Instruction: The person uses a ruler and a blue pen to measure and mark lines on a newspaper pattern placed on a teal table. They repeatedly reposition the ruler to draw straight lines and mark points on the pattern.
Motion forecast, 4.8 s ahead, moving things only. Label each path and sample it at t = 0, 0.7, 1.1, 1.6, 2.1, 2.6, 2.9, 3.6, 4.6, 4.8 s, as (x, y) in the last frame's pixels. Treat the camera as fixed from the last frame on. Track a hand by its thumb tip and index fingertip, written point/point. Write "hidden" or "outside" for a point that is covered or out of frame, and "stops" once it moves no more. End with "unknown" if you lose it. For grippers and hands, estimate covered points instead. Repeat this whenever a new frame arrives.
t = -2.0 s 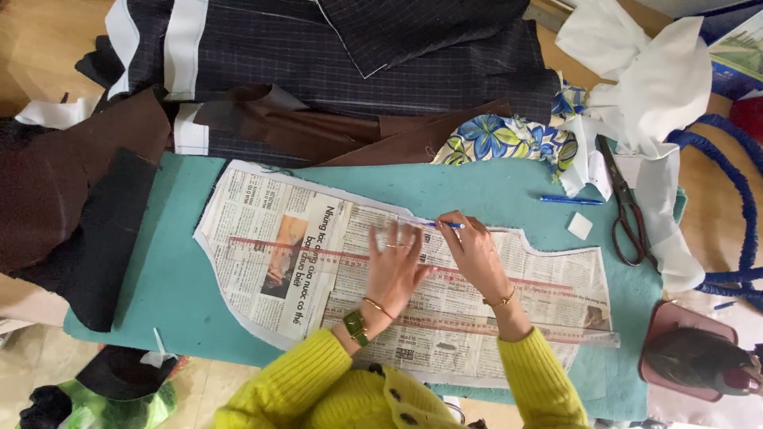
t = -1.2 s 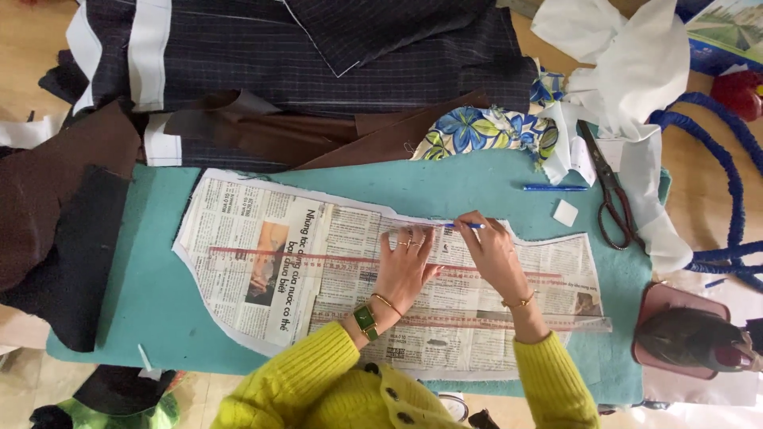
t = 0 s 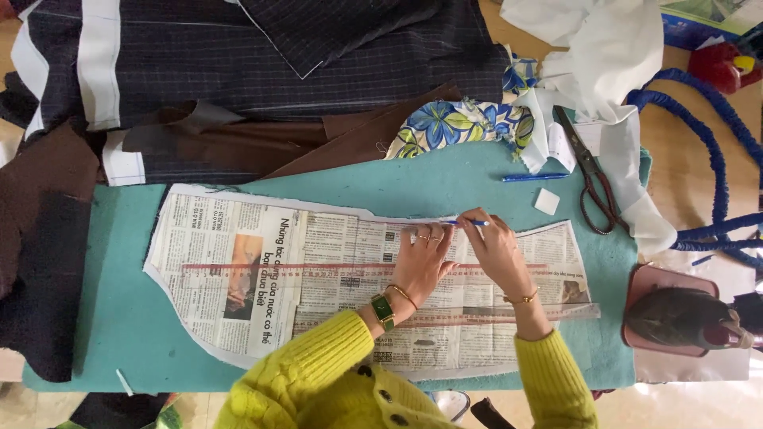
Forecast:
blue ballpoint pen: (464, 222) (485, 218) (495, 218) (498, 219) (509, 218) (435, 224) (387, 218) (374, 214) (373, 218) (373, 220)
left hand: (453, 263)/(448, 229) (464, 260)/(460, 226) (467, 260)/(467, 226) (475, 255)/(477, 222) (476, 254)/(479, 222) (423, 262)/(417, 235) (369, 260)/(356, 229) (370, 259)/(357, 226) (367, 252)/(354, 221) (365, 252)/(352, 221)
right hand: (461, 223)/(460, 221) (480, 218)/(478, 217) (492, 217)/(488, 218) (497, 217)/(492, 218) (507, 215)/(502, 217) (435, 222)/(429, 221) (387, 218)/(381, 218) (374, 214)/(369, 214) (373, 219)/(368, 217) (371, 221)/(367, 220)

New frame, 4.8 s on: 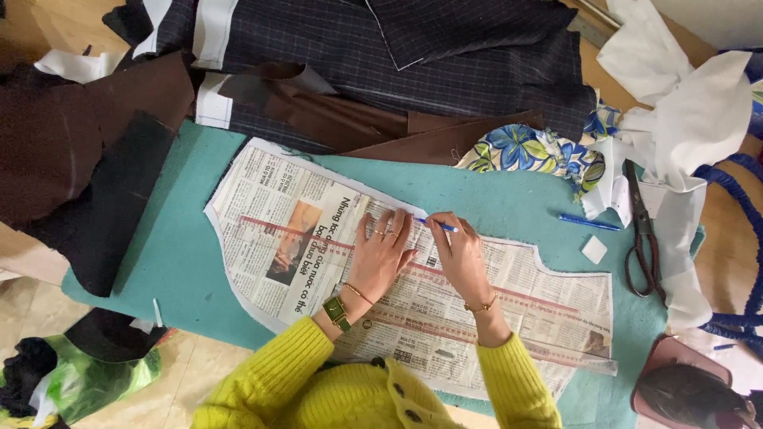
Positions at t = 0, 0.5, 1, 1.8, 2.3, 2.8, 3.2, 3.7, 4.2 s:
blue ballpoint pen: (435, 223) (457, 250) (457, 282) (444, 247) stops
long clear ruler with red markings: (410, 266) (410, 266) (401, 265) (396, 225) (398, 220) (398, 217) stops
left hand: (412, 251)/(408, 218) (407, 253)/(406, 223) (333, 258)/(326, 234) (301, 214)/(277, 182) (303, 207)/(278, 174) stops
right hand: (433, 224)/(428, 221) (453, 250)/(443, 242) (435, 292)/(446, 274) (426, 257)/(440, 238) (425, 250)/(439, 235) (427, 247)/(445, 231) stops

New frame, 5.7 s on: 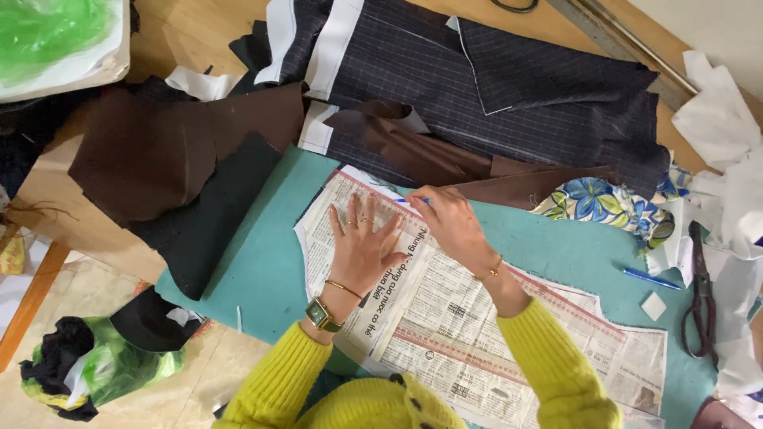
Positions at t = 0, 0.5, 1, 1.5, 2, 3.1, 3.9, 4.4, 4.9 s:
blue ballpoint pen: (412, 200) (440, 215) (474, 234) (500, 248) (529, 263) (575, 345) (569, 379) (551, 404) (539, 385)
long clear ruler with red markings: (475, 253) (474, 250) (474, 252) (474, 252) (473, 252) (493, 285) (502, 295) stops
clear ruler with faded red markings: (503, 378) (503, 378) (503, 378) (503, 378) (503, 378) (503, 378) (500, 357) (506, 384) (508, 355)
left hand: (408, 256)/(399, 217) (431, 267)/(425, 230) (456, 278)/(448, 243) (463, 288)/(461, 252) (462, 284)/(462, 251) (392, 276)/(376, 239) (432, 313)/(421, 278) (445, 416)/(434, 369) (354, 335)/(361, 309)
right hand: (412, 201)/(408, 196) (440, 216)/(437, 212) (475, 235)/(469, 233) (503, 249)/(495, 246) (535, 249)/(523, 253) (530, 325)/(521, 307) (516, 377)/(517, 375) (526, 399)/(511, 394) (548, 394)/(532, 380)

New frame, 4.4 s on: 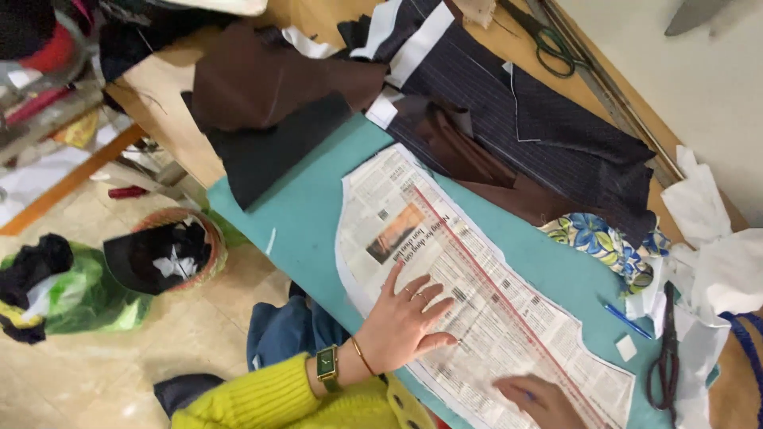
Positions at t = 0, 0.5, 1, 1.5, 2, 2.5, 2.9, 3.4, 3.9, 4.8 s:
blue ballpoint pen: (531, 396) (524, 375) (517, 353) (513, 342) (511, 342) (489, 328) (474, 300) (462, 331) (497, 334) (554, 339)
clear ruler with faded red markings: (489, 375) (495, 349) (498, 333) (495, 319) (489, 319) (482, 316) (483, 324) stops
left hand: (455, 343)/(451, 305) (373, 280)/(390, 254) (380, 280)/(392, 282) (375, 288)/(387, 285) (385, 262)/(379, 257) (373, 337)/(394, 297) (378, 340)/(393, 305) (388, 311)/(399, 293) (447, 348)/(476, 320) (585, 420)/(597, 409)
right hand: (508, 387)/(493, 383) (530, 382)/(516, 371) (494, 330)/(488, 317) (496, 327)/(495, 311) (494, 328)/(496, 316) (472, 313)/(473, 298) (412, 302)/(418, 272) (397, 321)/(417, 292) (530, 327)/(540, 311) outside

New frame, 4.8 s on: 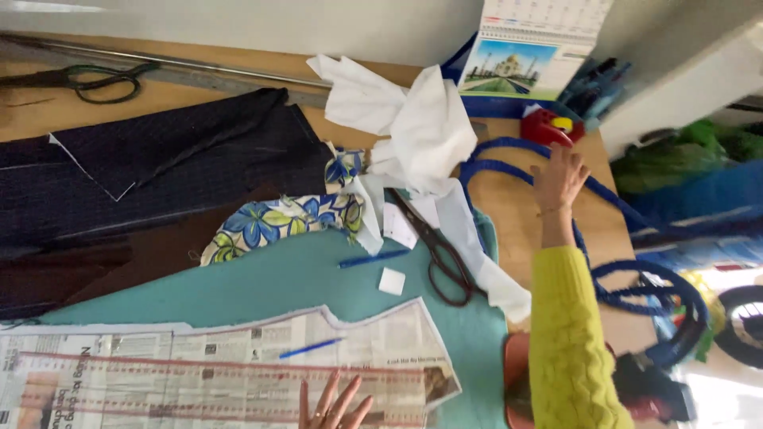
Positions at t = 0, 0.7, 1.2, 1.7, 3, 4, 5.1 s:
red tape dispenser: (550, 127) (540, 131) (424, 193) (223, 290) (196, 316) (59, 375) outside
yellow tape roll: (561, 124) (506, 160) (448, 198) hidden (261, 280) (243, 298) (262, 292)
left hand: (370, 416)/(374, 393) (374, 403)/(369, 376) (348, 422)/(340, 395) (212, 390)/(193, 366) (261, 315)/(248, 283) (238, 285)/(251, 270) (260, 278)/(267, 277)
right hand: (533, 168)/(553, 146) (543, 145)/(553, 124) (415, 211)/(424, 179) (247, 295)/(226, 261) (282, 276)/(284, 277) (263, 290)/(258, 278) (273, 271)/(274, 273)

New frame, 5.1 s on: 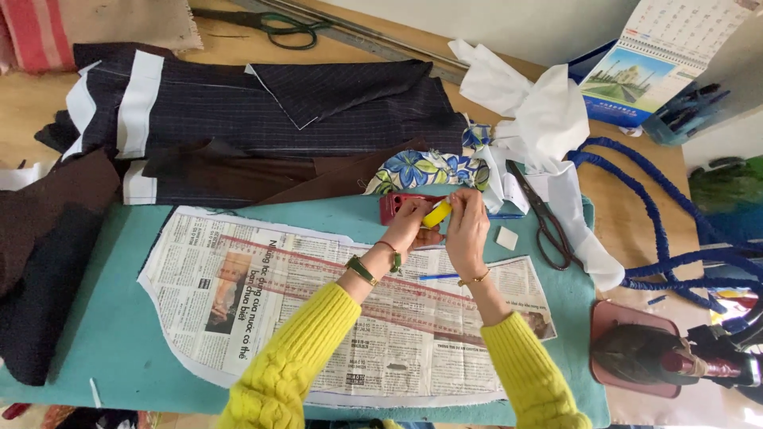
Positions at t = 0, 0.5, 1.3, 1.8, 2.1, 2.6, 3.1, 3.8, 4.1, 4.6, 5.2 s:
red tape dispenser: (401, 209) (401, 209) (428, 213) (427, 213) (423, 214) (422, 212) (424, 210) (420, 212) (413, 213) (417, 210) (424, 206)
yellow tape roll: (436, 214) (429, 203) (427, 202) (425, 203) (424, 205) (419, 205) (424, 204) (423, 207) (423, 204) stops
left hand: (430, 205)/(430, 206) (437, 210)/(425, 199) (431, 214)/(424, 191) (427, 217)/(428, 185) (426, 224)/(421, 199) (422, 216)/(421, 190) (425, 215)/(432, 200) (428, 218)/(429, 199) (429, 218)/(426, 201) (425, 215)/(440, 196) (426, 214)/(434, 203)
right hand: (457, 196)/(456, 199) (450, 197)/(459, 187) (464, 201)/(466, 192) (462, 197)/(469, 188) (450, 199)/(457, 187) (449, 199)/(459, 187) (456, 198)/(463, 188) (448, 206)/(452, 195) (432, 207)/(433, 203) (471, 200)/(480, 188) (470, 193)/(478, 180)

